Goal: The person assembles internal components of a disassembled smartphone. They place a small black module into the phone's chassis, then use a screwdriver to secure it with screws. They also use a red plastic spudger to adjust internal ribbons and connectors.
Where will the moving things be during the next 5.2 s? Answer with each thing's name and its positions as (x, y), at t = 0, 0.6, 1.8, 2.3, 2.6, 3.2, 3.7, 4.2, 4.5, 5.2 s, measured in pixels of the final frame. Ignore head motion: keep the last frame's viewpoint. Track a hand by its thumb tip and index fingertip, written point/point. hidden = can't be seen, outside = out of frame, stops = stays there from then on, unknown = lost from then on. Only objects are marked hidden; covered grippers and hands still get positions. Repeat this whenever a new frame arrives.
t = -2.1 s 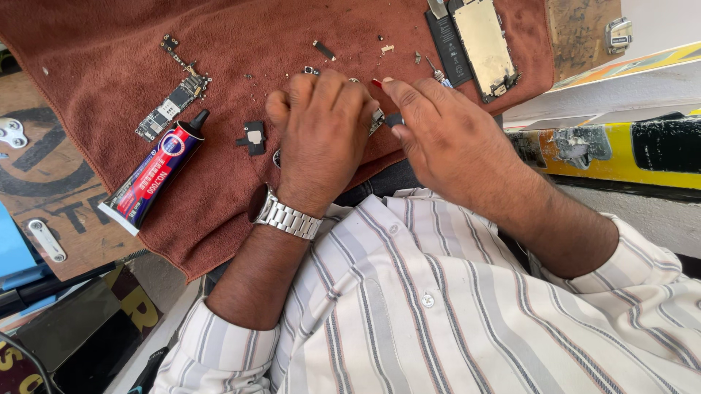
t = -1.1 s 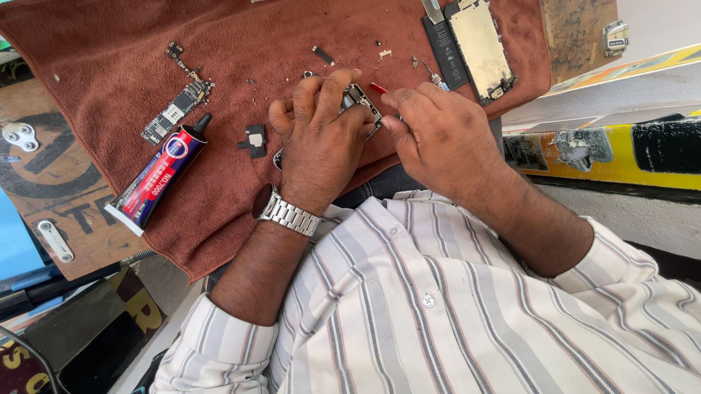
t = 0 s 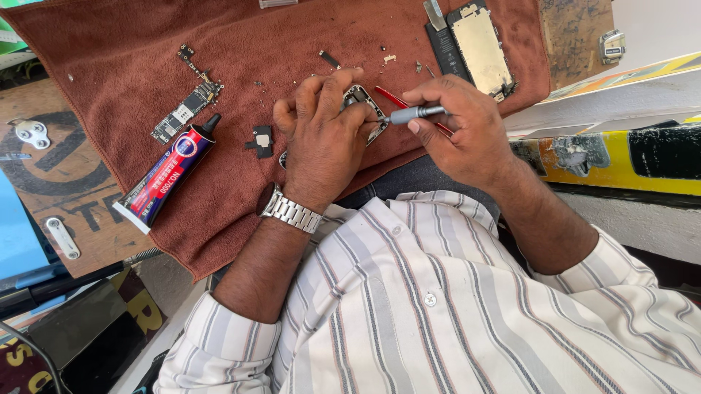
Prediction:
gray precision screwdriver: (412, 114) (431, 101) (428, 105) (414, 108) (404, 107) (403, 107) (391, 121) stops
left hand: (372, 126)/(368, 125) (374, 112)/(364, 108) (383, 131)/(368, 121) (373, 127)/(368, 119) (375, 128)/(369, 114) (381, 147)/(376, 122) (381, 147)/(373, 122) (381, 148)/(370, 127) (381, 146)/(370, 127) (379, 139)/(356, 79)
right hand: (415, 122)/(410, 97) (434, 100)/(437, 84) (432, 108)/(432, 89) (405, 110)/(415, 96) (396, 116)/(397, 89) (395, 116)/(395, 97) (405, 127)/(380, 114) (396, 121)/(378, 97) (407, 127)/(380, 93) (405, 119)/(378, 85)

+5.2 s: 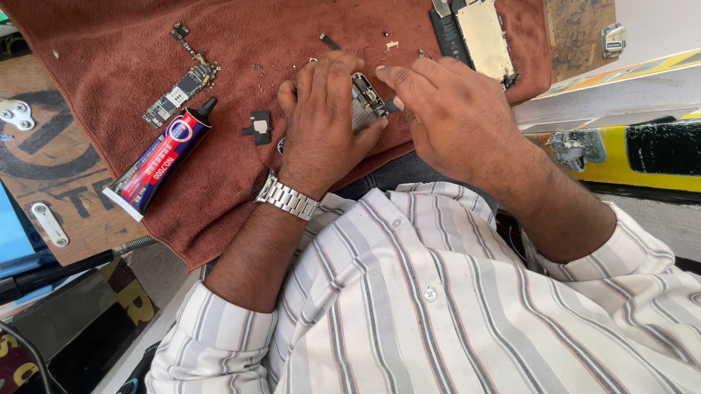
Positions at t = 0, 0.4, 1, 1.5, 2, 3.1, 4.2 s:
gray precision screwdriver: (391, 106) (388, 109) (413, 96) (441, 34) stops
red tweezers: (388, 75) (388, 75) (388, 75) (388, 75) (388, 75) (427, 75) (461, 54)
left hand: (380, 128)/(358, 63) (346, 113)/(357, 54) (349, 92)/(345, 60) (349, 89)/(349, 61) (355, 93)/(353, 68) (363, 101)/(360, 74) (355, 117)/(363, 77)
right hand: (408, 106)/(382, 69) (396, 110)/(380, 80) (410, 88)/(407, 81) (445, 56)/(445, 41) (366, 106)/(380, 94) (426, 100)/(433, 87) (429, 85)/(446, 71)

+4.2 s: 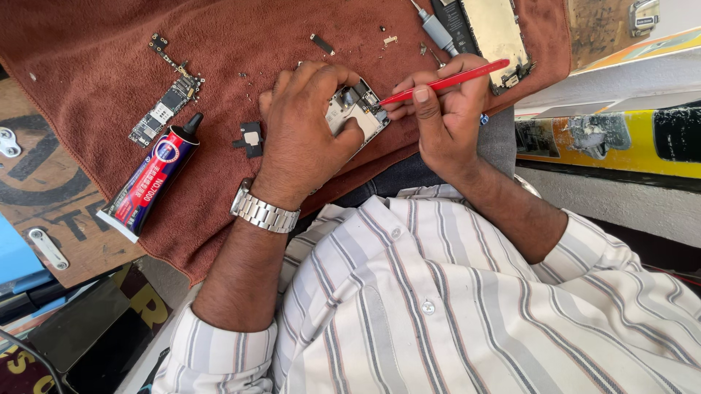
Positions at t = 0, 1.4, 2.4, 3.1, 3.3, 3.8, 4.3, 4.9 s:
red tweezers: (442, 83) (427, 106) (427, 105) (428, 105) (427, 105) (433, 101) (434, 110) (434, 111)
left hand: (347, 127)/(353, 86) (348, 117)/(358, 92) (358, 103)/(356, 82) stops
right hand: (423, 90)/(440, 74) (404, 111)/(422, 95) (403, 111)/(419, 94) (406, 107)/(425, 93) (404, 109)/(421, 95) (412, 106)/(429, 92) (410, 113)/(429, 99) (411, 112)/(430, 100)

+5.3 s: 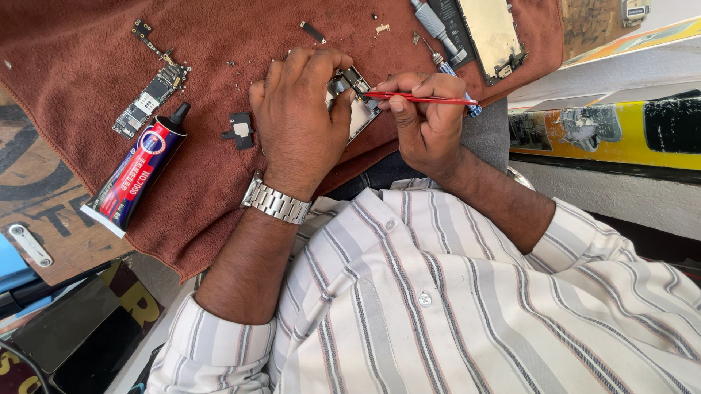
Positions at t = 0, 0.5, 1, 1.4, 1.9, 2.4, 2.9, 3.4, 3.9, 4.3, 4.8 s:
red tweezers: (422, 97) (425, 89) (422, 92) (420, 95) (427, 92) (417, 100) (431, 80) (422, 95) (404, 119) (389, 126) (384, 128)
left hand: (349, 96)/(345, 63) (349, 95)/(346, 63) (351, 97)/(348, 63) (349, 97)/(346, 57) (343, 89)/(339, 49) (349, 97)/(341, 52) (334, 88)/(334, 49) (320, 77)/(327, 59) (309, 80)/(320, 50) (311, 88)/(325, 57) (320, 92)/(331, 62)
right hand: (398, 103)/(417, 91) (402, 94)/(419, 81) (399, 97)/(417, 84) (396, 101)/(414, 87) (403, 97)/(421, 82) (391, 104)/(411, 91) (411, 84)/(426, 70) (394, 93)/(418, 83) (372, 117)/(400, 108) (358, 123)/(374, 115) (355, 124)/(368, 120)

